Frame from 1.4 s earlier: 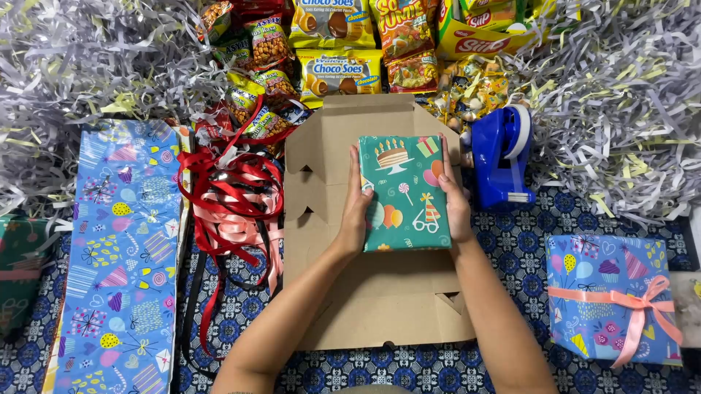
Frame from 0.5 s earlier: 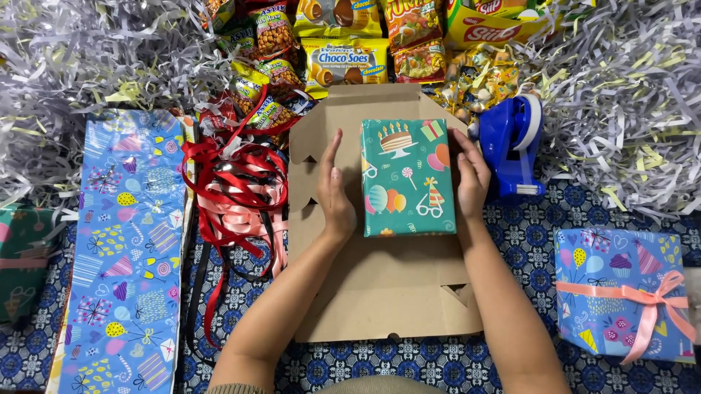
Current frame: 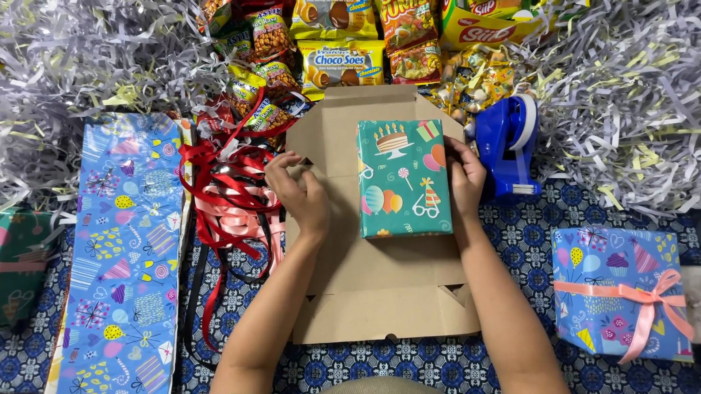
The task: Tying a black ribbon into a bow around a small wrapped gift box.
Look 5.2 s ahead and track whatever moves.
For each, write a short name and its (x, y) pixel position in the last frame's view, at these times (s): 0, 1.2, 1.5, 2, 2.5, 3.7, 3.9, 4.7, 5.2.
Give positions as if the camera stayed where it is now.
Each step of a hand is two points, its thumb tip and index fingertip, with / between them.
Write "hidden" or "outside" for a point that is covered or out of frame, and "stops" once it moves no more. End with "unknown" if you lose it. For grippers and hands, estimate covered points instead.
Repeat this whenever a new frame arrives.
black ribbon: hidden hidden hidden (255, 159) (239, 142) (401, 227) (411, 217) (409, 183) (394, 182)
left hand: (307, 174)/(303, 160) (270, 160)/(271, 143) (259, 161)/(266, 159) (255, 163)/(253, 157) (275, 201)/(267, 193) (392, 236)/(396, 229) (377, 226)/(388, 223) (321, 184)/(339, 179) (263, 174)/(285, 153)
right hand: (447, 158)/(442, 138) (444, 157)/(439, 138) (445, 158)/(439, 139) (445, 158)/(438, 140) (445, 159)/(440, 141) (423, 227)/(418, 222) (441, 223)/(438, 222) (505, 186)/(493, 187) (546, 205)/(530, 203)

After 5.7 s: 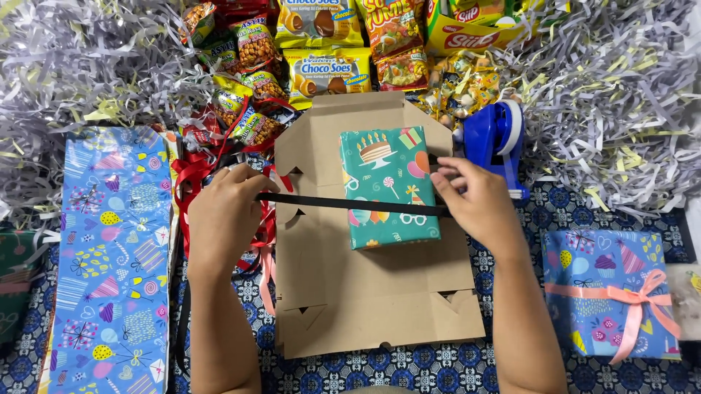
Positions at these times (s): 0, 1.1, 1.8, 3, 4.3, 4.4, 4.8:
green birthday-wrapped gift box with cake print: (390, 187) (417, 148) (387, 204) (379, 190) stops
black ribbon: (356, 205) (320, 206) (316, 201) (335, 198) (330, 185) stops
left hand: (251, 201)/(272, 191) (284, 218)/(265, 210) (277, 213)/(264, 212) (327, 202)/(330, 202) (298, 171)/(300, 181) (286, 168)/(290, 177) (294, 169)/(276, 178)
right hand: (432, 178)/(439, 164) (461, 141)/(460, 153) (418, 193)/(431, 213) (459, 188)/(471, 186) (481, 177)/(466, 170) (490, 178)/(473, 172) (493, 172)/(497, 149)

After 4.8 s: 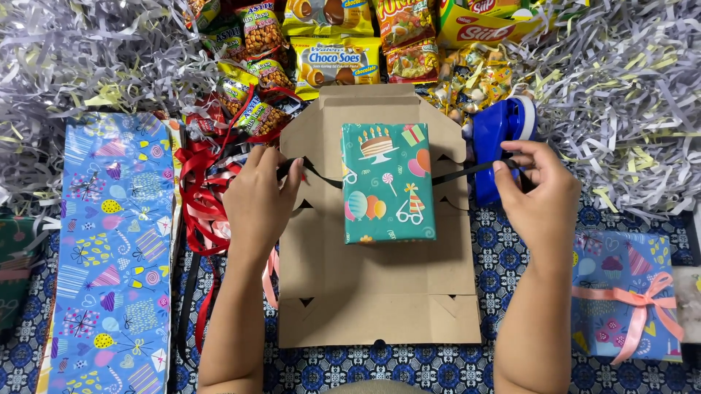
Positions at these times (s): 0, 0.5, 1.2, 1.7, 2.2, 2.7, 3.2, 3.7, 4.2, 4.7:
black ribbon: (333, 182) (328, 183) (326, 180) (329, 179) (329, 180) (335, 166) (455, 99) (416, 126) (412, 130) (417, 135)
left hand: (297, 162)/(279, 171) (240, 175)/(230, 167) (156, 158)/(150, 145) (185, 167)/(182, 125) (215, 165)/(217, 127) (310, 134)/(326, 93) (444, 126)/(457, 140) (424, 99)/(430, 136) (424, 107)/(415, 164) (425, 110)/(423, 150)
right hand: (501, 169)/(506, 146) (514, 163)/(519, 152) (551, 161)/(565, 142) (581, 156)/(593, 143) (591, 169)/(616, 144) (555, 153)/(561, 138) (434, 110)/(435, 47) (448, 144)/(434, 102) (444, 149)/(442, 126) (452, 163)/(441, 150)

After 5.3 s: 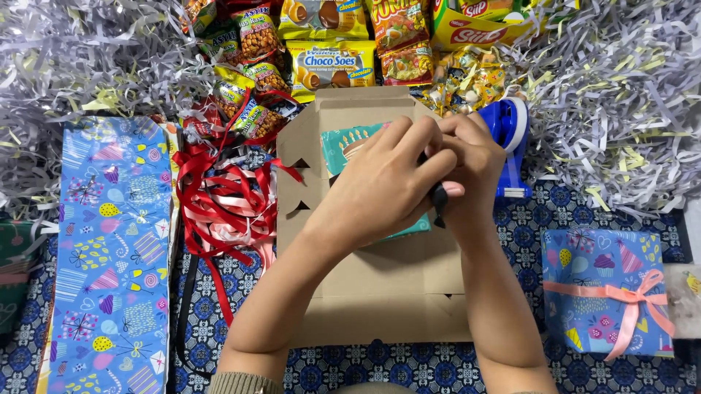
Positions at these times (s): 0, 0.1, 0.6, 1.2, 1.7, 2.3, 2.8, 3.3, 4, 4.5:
green birthday-wrapped gift box with cake print: (364, 153) (362, 153) (367, 157) (384, 178) stops
black ribbon: (437, 195) (433, 204) (398, 220) (384, 173) (385, 171) (386, 174) (384, 175) (389, 169) stops
left hand: (460, 183)/(439, 166) (455, 192)/(439, 170) (422, 206)/(414, 207) (291, 139)/(295, 166) (311, 141)/(321, 152) (352, 169)/(344, 128) (348, 178)/(351, 168) (341, 169)/(357, 166) (341, 173)/(380, 167) (346, 177)/(379, 169)
right hand: (414, 149)/(424, 156) (407, 156)/(424, 150) (412, 151)/(415, 141) (433, 163)/(475, 185) (430, 163)/(453, 175) (420, 169)/(419, 160) (425, 171)/(421, 164) (430, 163)/(423, 162) (429, 168)/(436, 171) (424, 186)/(424, 194)

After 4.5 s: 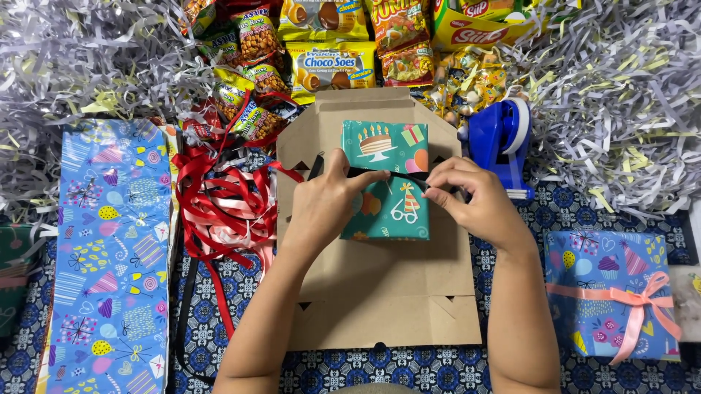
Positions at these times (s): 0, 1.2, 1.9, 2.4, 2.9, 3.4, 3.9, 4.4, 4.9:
left hand: (348, 182)/(381, 173) (353, 180)/(393, 173) (360, 190)/(390, 173) (360, 189)/(390, 176) (345, 180)/(358, 157) (342, 185)/(331, 199) (385, 190)/(387, 181) (394, 181)/(400, 171) (385, 172)/(389, 164)
right hand: (426, 190)/(427, 198) (426, 173)/(428, 171) (413, 194)/(416, 195) (399, 175)/(397, 176) (393, 173)/(399, 173) (392, 174)/(400, 173) (393, 175)/(401, 174) (404, 174)/(398, 173) (404, 177)/(400, 172)

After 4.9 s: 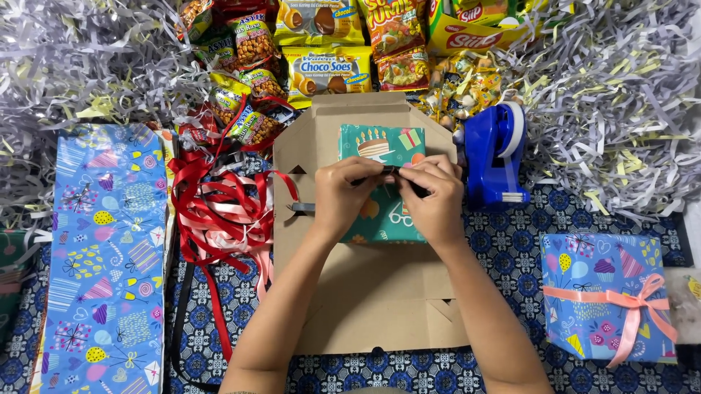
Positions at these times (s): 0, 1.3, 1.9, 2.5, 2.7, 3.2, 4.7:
left hand: (381, 172)/(385, 165) (382, 168)/(377, 161) (387, 176)/(385, 169) (383, 177)/(390, 173) (386, 177)/(389, 173) (388, 180)/(373, 170) (386, 195)/(390, 175)

